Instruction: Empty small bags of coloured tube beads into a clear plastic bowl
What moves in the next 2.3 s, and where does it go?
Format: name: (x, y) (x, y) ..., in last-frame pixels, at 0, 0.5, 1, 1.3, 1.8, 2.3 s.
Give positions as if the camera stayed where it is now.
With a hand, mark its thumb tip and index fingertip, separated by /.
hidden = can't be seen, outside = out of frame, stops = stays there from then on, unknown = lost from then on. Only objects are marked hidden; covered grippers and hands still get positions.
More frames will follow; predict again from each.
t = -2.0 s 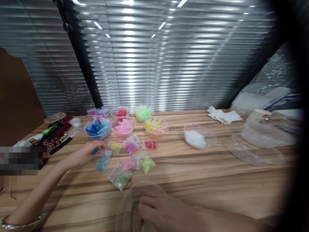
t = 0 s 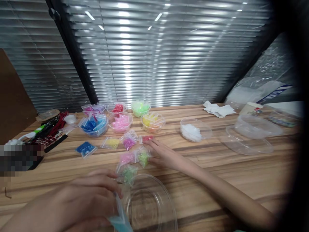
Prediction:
small bag of light blue beads: (124, 188) (146, 224) (143, 200) (143, 203) (143, 211) hidden
right hand: (150, 158)/(143, 142) outside/(123, 214) (144, 221)/(134, 191) (140, 231)/(122, 199) (141, 231)/(118, 224) outside

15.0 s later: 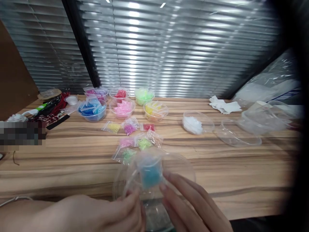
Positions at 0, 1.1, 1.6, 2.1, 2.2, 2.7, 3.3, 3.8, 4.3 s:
small bag of light blue beads: hidden hidden hidden (197, 176) (183, 163) (137, 128) (144, 129) (146, 128) (146, 127)
clear plastic bowl: (154, 180) (185, 147) (231, 158) (235, 156) stops
left hand: (106, 216)/(124, 212) (168, 158)/(172, 164) (220, 157)/(236, 167) (186, 135)/(189, 137) (176, 137)/(178, 138) (140, 119)/(135, 122) (140, 118)/(135, 125) (141, 127)/(137, 131) (141, 127)/(137, 130)

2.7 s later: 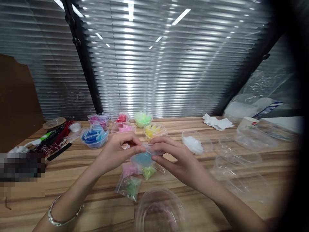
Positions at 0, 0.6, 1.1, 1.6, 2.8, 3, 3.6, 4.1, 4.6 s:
small bag of light blue beads: (143, 157) (150, 156) (152, 155) (151, 154) (154, 164) (153, 163) (154, 161) (102, 183) (103, 190)
clear plastic bowl: (160, 213) (160, 213) (160, 213) (160, 213) (160, 213) (160, 213) (160, 213) (161, 220) (150, 226)
small bag of pink beads: (129, 169) (129, 169) (129, 169) (129, 169) (129, 169) (129, 169) (129, 169) (129, 169) (137, 170)
left hand: (145, 147)/(141, 150) (145, 146)/(140, 152) (146, 154)/(142, 159) (146, 155)/(143, 159) (147, 157)/(149, 160) (150, 158)/(152, 160) (141, 158)/(148, 162) (97, 174)/(103, 160) (136, 176)/(139, 162)
right hand: (154, 157)/(150, 154) (155, 144)/(153, 136) (155, 151)/(152, 143) (159, 151)/(155, 140) (156, 159)/(153, 149) (157, 159)/(154, 153) (161, 158)/(158, 158) (195, 228)/(178, 222) outside

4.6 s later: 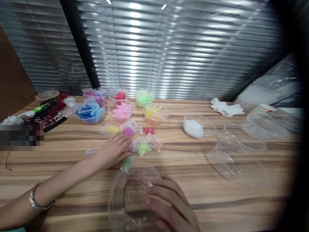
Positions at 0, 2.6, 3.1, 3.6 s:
clear plastic bowl: (137, 198) (139, 192) stops
small bag of pink beads: (128, 148) hidden outside (130, 226)
left hand: (131, 152)/(134, 140) outside outside/(160, 222) outside/(154, 212)

